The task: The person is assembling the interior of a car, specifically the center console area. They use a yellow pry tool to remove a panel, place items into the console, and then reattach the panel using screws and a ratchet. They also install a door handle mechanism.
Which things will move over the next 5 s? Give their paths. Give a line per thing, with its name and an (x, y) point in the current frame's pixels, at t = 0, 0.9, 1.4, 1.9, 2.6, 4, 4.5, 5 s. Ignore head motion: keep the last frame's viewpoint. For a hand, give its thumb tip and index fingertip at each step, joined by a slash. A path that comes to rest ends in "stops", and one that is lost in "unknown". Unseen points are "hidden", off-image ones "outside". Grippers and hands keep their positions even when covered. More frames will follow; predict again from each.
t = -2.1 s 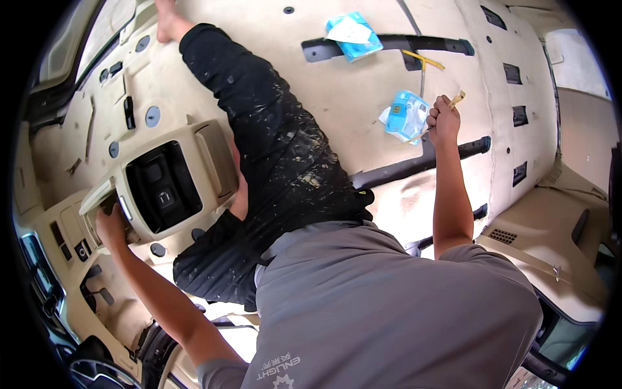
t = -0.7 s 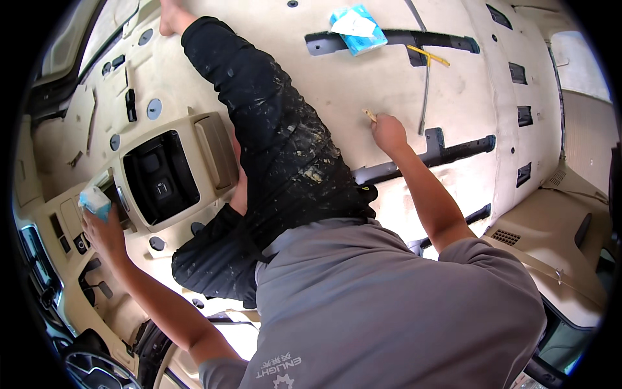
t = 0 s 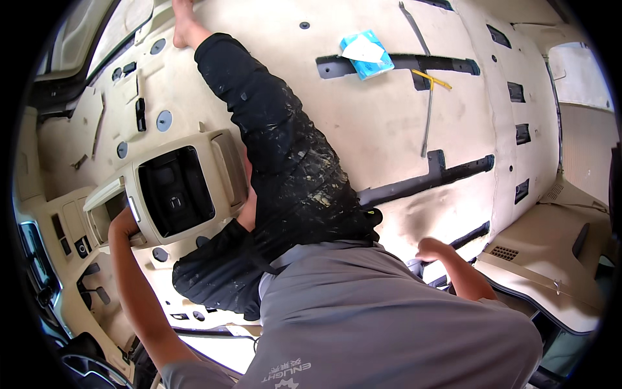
blue tissue pack: (366, 53) (366, 53) (327, 68) (266, 107) (114, 212) hidden hidden hidden
small yellowish plastic piece: hidden (341, 45) (318, 88) (284, 164) (283, 175) (284, 171) (287, 170) (338, 124)
beige console lid half: (103, 193) (103, 193) (103, 193) (103, 193) (103, 193) (111, 192) (109, 208) (109, 208)
beige console lid half: (123, 245) (123, 245) (123, 245) (123, 245) (123, 245) (123, 245) (125, 229) (117, 238)
left hand: (150, 222)/(148, 204) (172, 235)/(163, 231) (200, 232)/(159, 225) (242, 253)/(191, 209) (113, 227)/(104, 212) (101, 184)/(98, 188) (114, 208)/(109, 208) (136, 224)/(117, 226)
right hand: (416, 244)/(420, 241) (340, 49)/(349, 52) (320, 96)/(332, 83) (272, 165)/(282, 146) (283, 177)/(289, 171) (279, 169)/(289, 167) (280, 171)/(286, 168) (316, 135)/(313, 132)

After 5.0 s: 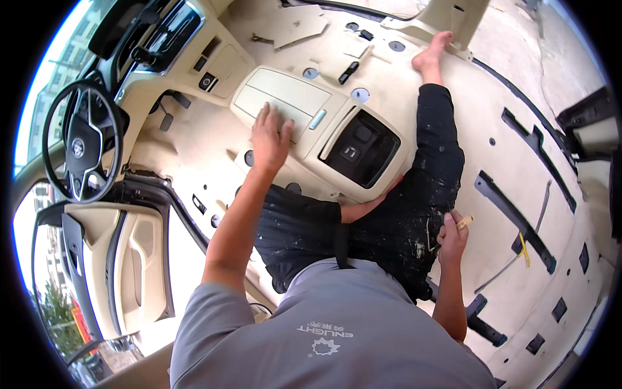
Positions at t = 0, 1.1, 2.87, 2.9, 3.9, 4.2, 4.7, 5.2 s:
small yellowish plastic piece: (465, 222) (180, 254) hidden hidden hidden hidden hidden hidden
left hand: (294, 124)/(277, 107) (183, 255)/(189, 260) (372, 176)/(367, 148) (370, 177)/(365, 149) (389, 189)/(387, 167) (380, 228)/(368, 216) (407, 199)/(398, 194) (424, 234)/(420, 226)
right hand: (449, 215)/(447, 211) (376, 227)/(379, 210) (512, 291)/(515, 291) (511, 291)/(515, 291) (505, 286)/(508, 286) (514, 281)/(514, 283) (518, 272)/(519, 272) (523, 253)/(525, 252)

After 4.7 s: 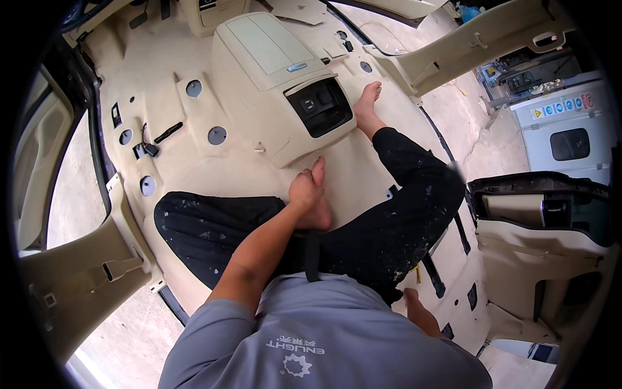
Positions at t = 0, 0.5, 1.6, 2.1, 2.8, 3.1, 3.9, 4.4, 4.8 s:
yellow T-handle wrench: (418, 273) (418, 273) (418, 273) (418, 273) (418, 273) (418, 273) (409, 292) (434, 298) (435, 295)
long cardboard box: hidden hidden hidden (570, 125) (570, 125) (570, 125) (570, 125) (570, 125) (513, 196)
left hand: (321, 182)/(312, 176) (329, 217)/(327, 210) (338, 193)/(344, 208) (341, 200)/(343, 217) (239, 261)/(249, 272) (224, 266)/(234, 275) (357, 182)/(351, 174) (240, 174)/(237, 172) (460, 181)/(473, 162)
right hand: (405, 289)/(406, 290) (412, 272)/(414, 273) (388, 315)/(395, 309) (386, 313)/(385, 304) (375, 296)/(373, 294) (389, 260)/(384, 261) (398, 288)/(397, 291) (426, 296)/(427, 297) (499, 232)/(501, 232)

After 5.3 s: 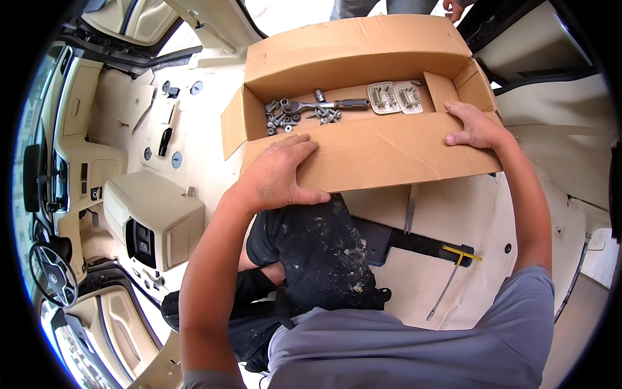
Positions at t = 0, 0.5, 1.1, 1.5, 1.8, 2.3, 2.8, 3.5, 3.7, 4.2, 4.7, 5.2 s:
long cardboard box: (360, 109) (334, 105) (325, 94) (338, 77) (323, 73) (331, 82) (310, 106) (310, 106) (311, 108) (322, 99) (349, 102) (342, 105)
left hand: (323, 199)/(312, 145) (326, 211)/(323, 157) (351, 176)/(340, 141) (351, 172)/(341, 139) (352, 175)/(340, 142) (352, 173)/(342, 141) (356, 172)/(351, 141) (356, 170)/(352, 140) (357, 170)/(353, 140) (355, 149)/(348, 131) (285, 123)/(284, 121) (262, 112)/(263, 106)
right hand: (446, 142)/(451, 104) (448, 124)/(455, 113) (447, 128)/(457, 116) (433, 104)/(450, 80) (475, 92)/(477, 90) (427, 81)/(433, 83) (420, 81)/(422, 88) (307, 132)/(302, 128) (331, 127)/(328, 121) (336, 45)/(343, 46) (331, 49)/(338, 48) (333, 50)/(337, 47)

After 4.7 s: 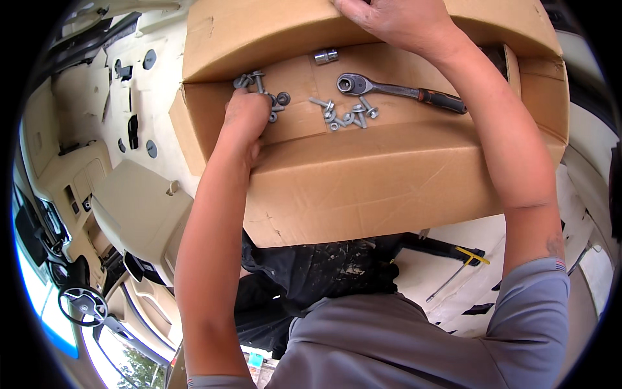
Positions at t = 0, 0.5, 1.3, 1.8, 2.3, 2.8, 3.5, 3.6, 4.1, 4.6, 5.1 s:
long cardboard box: (374, 112) (364, 113) (367, 114) (368, 113) (362, 102) (378, 77) (329, 114) stops
silver bolt with washer: hidden hidden hidden hidden outside outside (138, 68) (137, 152) (165, 156) (172, 171) (174, 180)
left hand: (266, 107)/(266, 96) (228, 104)/(230, 84) (245, 110)/(247, 95) (262, 113)/(264, 103) (232, 219)/(224, 198) (243, 227)/(235, 220) (195, 250)/(185, 248) (165, 252)/(155, 248) (158, 261)/(158, 256) (152, 269)/(154, 266) (152, 268)/(155, 267)
right hand: outside outside outside outside outside outside (137, 78)/(150, 77) (136, 153)/(144, 155) (160, 157)/(167, 159) (168, 174)/(173, 169) (171, 184)/(177, 183)

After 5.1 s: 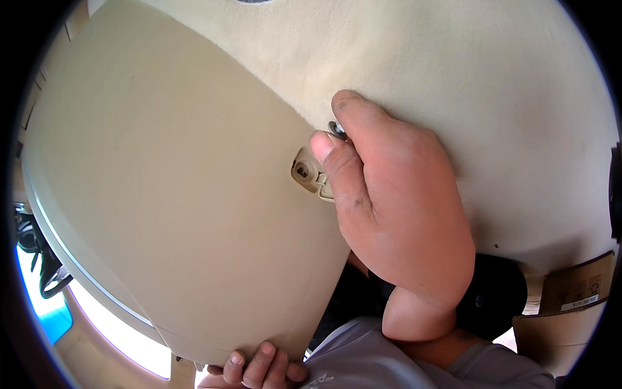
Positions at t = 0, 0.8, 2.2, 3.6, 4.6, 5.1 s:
silver bolt with washer: (336, 129) (306, 150) (306, 160) hidden hidden hidden
left hand: (285, 375)/(276, 359) (293, 367)/(283, 358) (291, 366)/(283, 356) (293, 332)/(290, 336) (279, 333)/(279, 337) (270, 341)/(275, 342)
right hand: (324, 146)/(348, 149) (308, 162)/(323, 162) (337, 178)/(332, 178) (325, 98)/(346, 117) (317, 79)/(332, 92) (306, 73)/(325, 90)

